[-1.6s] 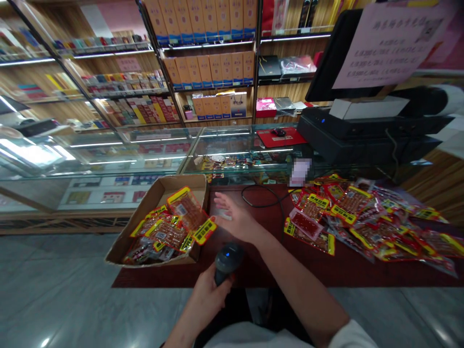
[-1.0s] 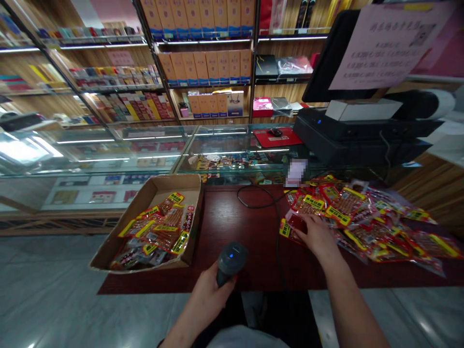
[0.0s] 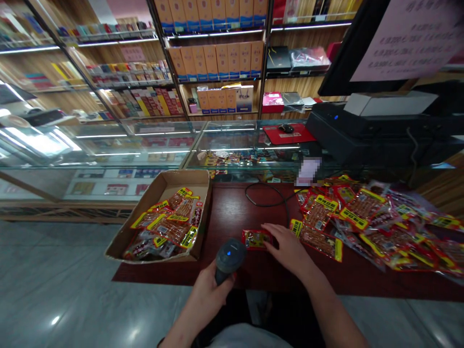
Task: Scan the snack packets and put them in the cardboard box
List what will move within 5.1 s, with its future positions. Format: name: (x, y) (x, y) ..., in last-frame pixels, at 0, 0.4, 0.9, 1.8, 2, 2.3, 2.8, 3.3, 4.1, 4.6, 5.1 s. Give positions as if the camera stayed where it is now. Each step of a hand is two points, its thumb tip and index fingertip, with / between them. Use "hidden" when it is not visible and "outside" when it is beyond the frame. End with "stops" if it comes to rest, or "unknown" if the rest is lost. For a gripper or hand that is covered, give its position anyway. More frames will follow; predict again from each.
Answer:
dark handheld barcode scanner: (230, 258) (233, 262) (240, 274) (233, 268) (240, 262) (243, 265) (227, 258) (233, 259) (236, 263) (230, 260) (241, 260)
red square snack packet: (257, 239) (257, 239) (263, 238) (161, 243) stops
yellow-edged spicy strip packet: (316, 240) (316, 240) (316, 240) (316, 240) (313, 233) (313, 239) (269, 226) (269, 233) (268, 240) (172, 223) (172, 223)
left hand: (235, 275)/(232, 274) (231, 281)/(235, 274) (228, 298)/(238, 289) (228, 287)/(235, 279) (234, 281)/(240, 274) (239, 283)/(244, 277) (231, 276)/(232, 272) (235, 276)/(236, 274) (236, 283)/(236, 280) (236, 278)/(231, 277) (245, 280)/(243, 276)
right hand: (267, 244)/(260, 228) (267, 243)/(256, 231) (273, 233)/(254, 227) (297, 222)/(290, 212) (315, 238)/(314, 225) (312, 237)/(316, 231) (272, 224)/(273, 218) (281, 236)/(271, 232) (275, 240)/(266, 229) (238, 202)/(237, 188) (302, 217)/(325, 206)

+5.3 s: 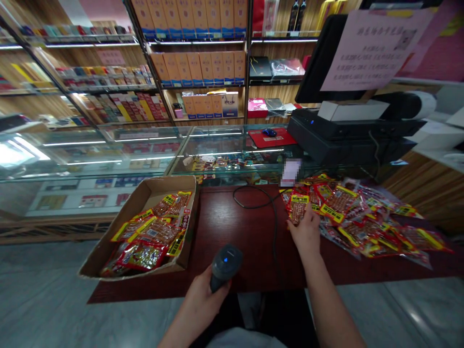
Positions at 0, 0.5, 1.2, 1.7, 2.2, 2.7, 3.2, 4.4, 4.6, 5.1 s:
yellow-edged spicy strip packet: (298, 210) (245, 227) (245, 230) (246, 241) (248, 228) (250, 228) (251, 228) (173, 203) stops
red square snack packet: hidden (297, 203) (297, 203) (297, 203) (297, 203) (297, 203) (297, 203) (296, 229) (297, 226) (272, 215)
left hand: (232, 282)/(230, 278) (227, 281)/(226, 279) (228, 283)/(228, 279) (228, 283)/(229, 276) (225, 293)/(225, 289) (227, 294)/(228, 290) (234, 284)/(235, 279) (236, 281)/(234, 279) (235, 282)/(234, 279) (228, 285)/(229, 281)
right hand: (291, 218)/(311, 203) (264, 236)/(251, 225) (260, 239)/(252, 228) (264, 245)/(254, 232) (258, 233)/(254, 229) (261, 230)/(256, 227) (261, 231)/(257, 226) (294, 233)/(297, 228) (292, 232)/(306, 215) (281, 219)/(288, 204)

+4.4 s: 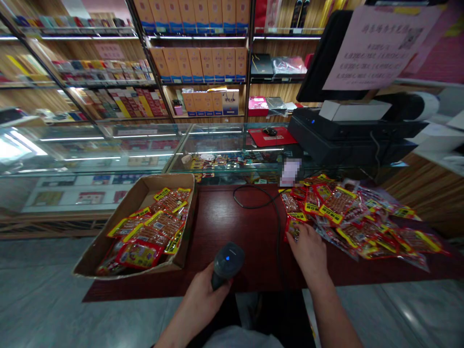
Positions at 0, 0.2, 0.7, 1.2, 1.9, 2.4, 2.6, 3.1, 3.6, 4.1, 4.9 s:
dark handheld barcode scanner: (228, 263) (227, 264) (222, 267) (220, 269) (222, 271) (223, 267) (225, 262) (229, 259) stops
red square snack packet: (294, 230) (295, 226) (271, 216) (247, 224) (249, 223) (245, 224) (245, 224) (243, 226) stops
left hand: (233, 281)/(231, 279) (232, 283)/(230, 279) (225, 286)/(226, 281) (221, 289)/(224, 287) (221, 293)/(225, 288) (225, 287)/(226, 283) (229, 281)/(230, 277) (230, 278)/(232, 273) (231, 276)/(234, 271) (229, 279)/(232, 273) (232, 273)/(234, 265)
right hand: (292, 234)/(295, 228) (290, 232)/(305, 215) (279, 219)/(287, 205) (254, 225)/(254, 220) (256, 225)/(256, 220) (253, 226)/(253, 220) stops

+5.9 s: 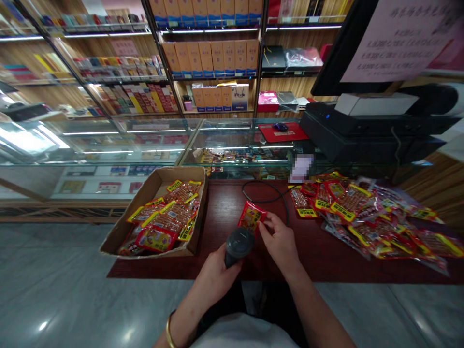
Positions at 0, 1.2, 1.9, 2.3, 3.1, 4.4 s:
dark handheld barcode scanner: (239, 245) (248, 249) (244, 249) (243, 251) (232, 254) (229, 252)
red square snack packet: (252, 217) (174, 205) (174, 205) (174, 205) (174, 205) hidden
yellow-edged spicy strip packet: hidden hidden (306, 216) (302, 219) (265, 235) (169, 200)
left hand: (239, 261)/(241, 256) (251, 265)/(251, 260) (246, 266)/(247, 260) (246, 268)/(246, 261) (230, 274)/(236, 270) (231, 269)/(232, 265)
right hand: (260, 223)/(259, 216) (323, 209)/(330, 197) (285, 232)/(284, 230) (300, 229)/(309, 218) (268, 234)/(259, 224) (298, 223)/(277, 213)

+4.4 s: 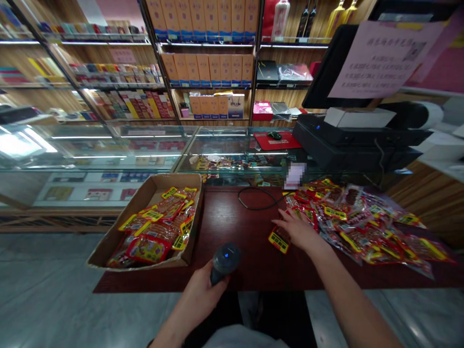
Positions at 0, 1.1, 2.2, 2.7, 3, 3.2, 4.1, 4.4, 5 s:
dark handheld barcode scanner: (225, 261) (229, 258) (220, 257) (236, 255) (232, 256) (232, 259) (236, 262) (230, 264) (237, 255)
yellow-edged spicy strip packet: (283, 233) (268, 222) (159, 224) (159, 224) (159, 224) (159, 224) (159, 224) (159, 224) hidden
red square snack packet: (307, 218) (307, 218) (307, 218) (307, 240) (281, 229) (264, 225) (261, 220) (186, 208) (151, 244)
left hand: (228, 279)/(228, 275) (239, 275)/(230, 281) (231, 271)/(222, 276) (243, 271)/(237, 273) (240, 274)/(236, 276) (238, 280)/(235, 281) (239, 282)/(239, 276) (236, 282)/(233, 279) (239, 274)/(238, 272)
right hand: (293, 230)/(274, 220) (269, 227)/(270, 226) (254, 216)/(253, 208) (308, 243)/(311, 236) (285, 228)/(282, 227) (263, 229)/(265, 225) (263, 220)/(266, 220) (204, 203)/(203, 198) (297, 222)/(307, 212)

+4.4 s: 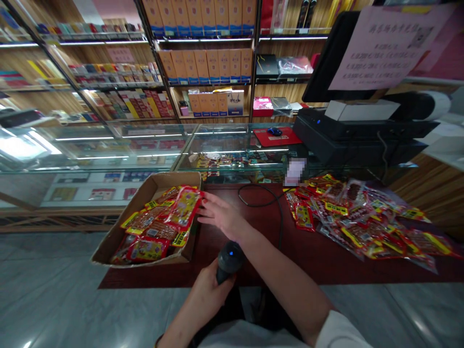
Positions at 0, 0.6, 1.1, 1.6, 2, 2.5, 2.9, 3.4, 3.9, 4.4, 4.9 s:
dark handheld barcode scanner: (229, 261) (236, 252) (234, 256) (239, 260) (236, 260) (231, 256) (230, 260) (237, 255) (238, 258) (233, 255) (229, 256)
red square snack packet: (185, 207) (151, 242) stops
red square snack packet: (304, 217) (301, 213) (272, 216) (258, 219) (257, 220) (245, 209) (177, 222) stops
yellow-edged spicy strip packet: (293, 202) (293, 202) (293, 202) (293, 202) (293, 202) (293, 202) (293, 202) (299, 220) (303, 220) (270, 230) (253, 234)
left hand: (235, 279)/(233, 275) (238, 270)/(237, 268) (239, 274)/(236, 273) (241, 279)/(243, 276) (238, 279)/(241, 276) (232, 276)/(233, 274) (232, 278)/(231, 277) (240, 273)/(239, 272) (240, 277)/(240, 275) (236, 274)/(235, 274) (232, 275)/(231, 274)
right hand: (202, 201)/(201, 196) (297, 218)/(307, 208) (273, 221)/(273, 218) (260, 223)/(259, 221) (259, 222)/(257, 220) (246, 211)/(246, 211) (234, 203)/(232, 193) (297, 231)/(301, 228) (310, 232)/(309, 228) (278, 229)/(274, 225) (266, 240)/(258, 237)

